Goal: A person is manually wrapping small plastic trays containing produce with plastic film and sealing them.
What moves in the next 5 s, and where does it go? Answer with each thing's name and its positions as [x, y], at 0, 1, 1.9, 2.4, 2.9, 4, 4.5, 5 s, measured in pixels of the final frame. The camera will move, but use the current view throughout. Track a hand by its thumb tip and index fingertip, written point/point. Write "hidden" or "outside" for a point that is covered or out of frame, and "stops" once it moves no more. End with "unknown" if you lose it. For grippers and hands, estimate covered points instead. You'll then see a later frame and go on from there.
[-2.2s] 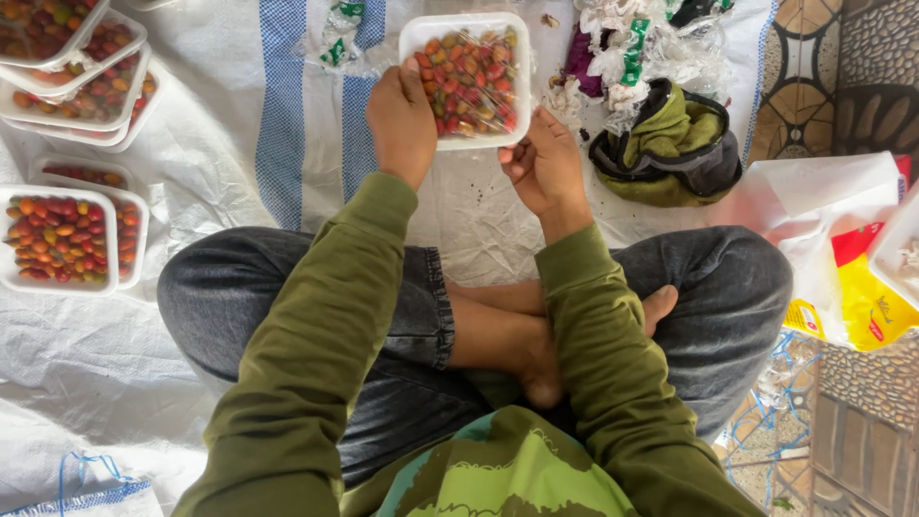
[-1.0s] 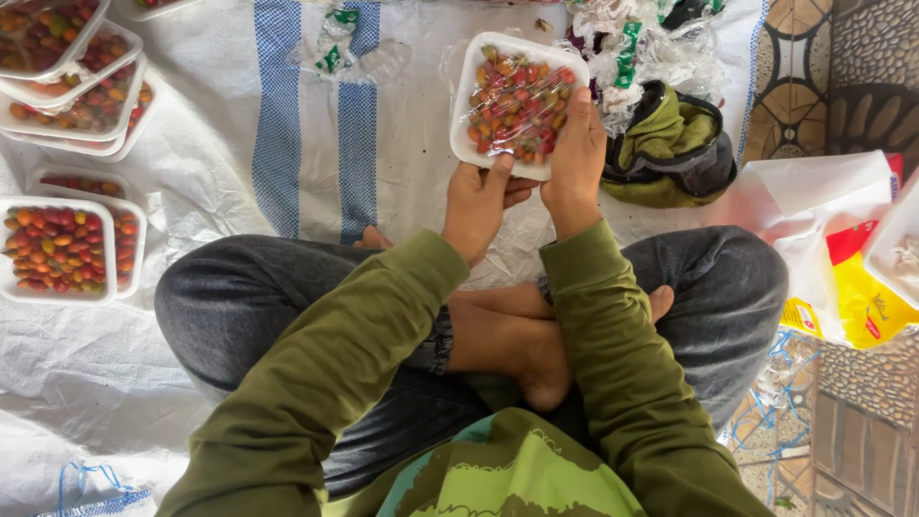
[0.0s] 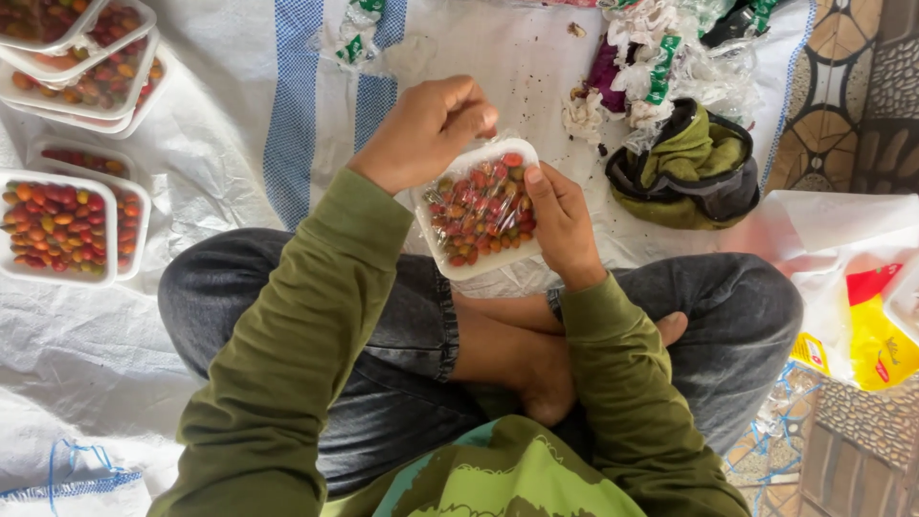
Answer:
film-wrapped white tray of small red and orange fruit: [481, 207] [483, 204] [495, 203] [491, 194] [511, 178] [525, 164] [516, 170] [519, 175]
left hand: [492, 111]/[482, 131] [477, 90]/[450, 109] [503, 138]/[496, 159] [488, 140]/[513, 159] [471, 93]/[512, 148] [459, 88]/[466, 108] [452, 114]/[461, 132] [474, 110]/[483, 131]
right hand: [531, 170]/[500, 174] [538, 169]/[527, 198] [572, 168]/[547, 187] [554, 157]/[528, 146] [576, 139]/[551, 163] [596, 144]/[563, 135] [589, 143]/[562, 145] [593, 142]/[567, 161]

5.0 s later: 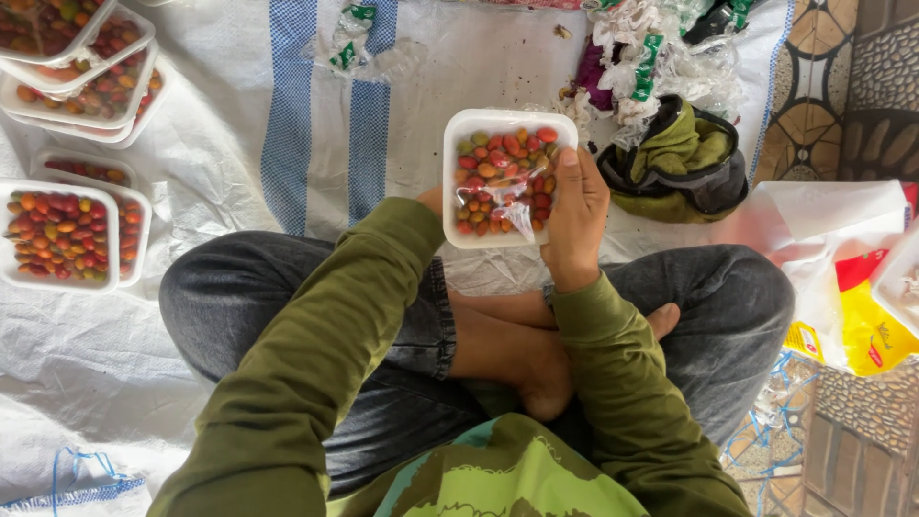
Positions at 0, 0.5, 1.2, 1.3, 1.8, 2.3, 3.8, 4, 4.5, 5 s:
film-wrapped white tray of small red and orange fruit: [507, 178] [527, 163] [513, 114] [514, 101] [536, 136] [531, 149] [522, 157] [530, 159] [528, 157] [523, 82]
left hand: [461, 116]/[471, 136] [488, 106]/[498, 129] [463, 69]/[486, 97] [459, 64]/[482, 79] [480, 73]/[486, 109] [443, 52]/[445, 78] [496, 92]/[500, 120] [494, 96]/[499, 126] [506, 90]/[528, 121] [438, 78]/[476, 69]
right hand: [577, 144]/[553, 163] [589, 143]/[565, 160] [632, 133]/[589, 112] [616, 136]/[567, 119] [602, 131]/[568, 115] [599, 133]/[558, 121] [590, 130]/[559, 131] [590, 129]/[561, 126] [592, 124]/[559, 119] [587, 138]/[570, 105]

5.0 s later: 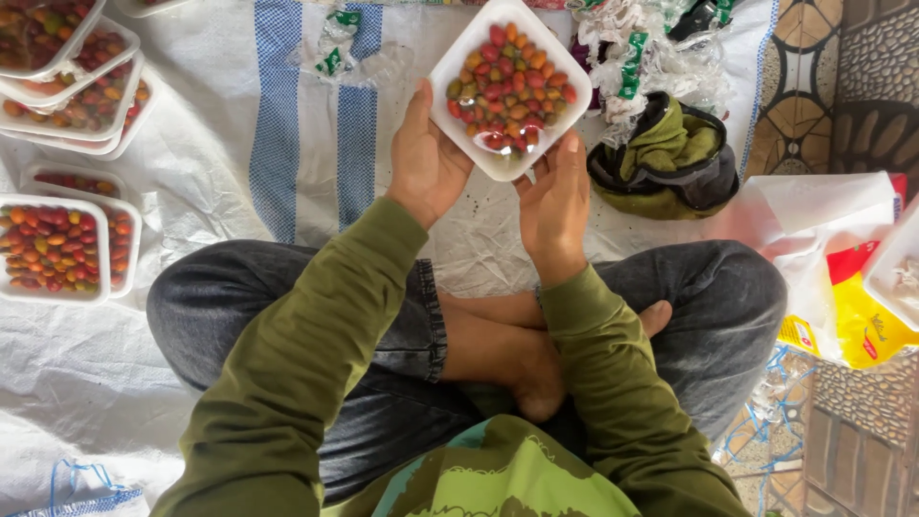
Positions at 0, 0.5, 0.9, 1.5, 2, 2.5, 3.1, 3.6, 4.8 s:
film-wrapped white tray of small red and orange fruit: [508, 86] [488, 161] [457, 212] [488, 190] [515, 163] [528, 147] [499, 169] [524, 142] [155, 91]
left hand: [423, 85]/[462, 74] [446, 68]/[464, 129] [477, 127]/[460, 149] [488, 182]/[495, 183] [499, 133]/[510, 154] [465, 108]/[494, 117] [491, 125]/[496, 128] [463, 101]/[514, 105] [97, 115]/[96, 121]
right hand: [573, 141]/[556, 108] [559, 136]/[528, 147] [504, 160]/[510, 197] [562, 151]/[540, 188] [578, 127]/[550, 163] [588, 120]/[557, 144] [561, 130]/[530, 159] [595, 123]/[559, 123] [548, 128]/[504, 132]

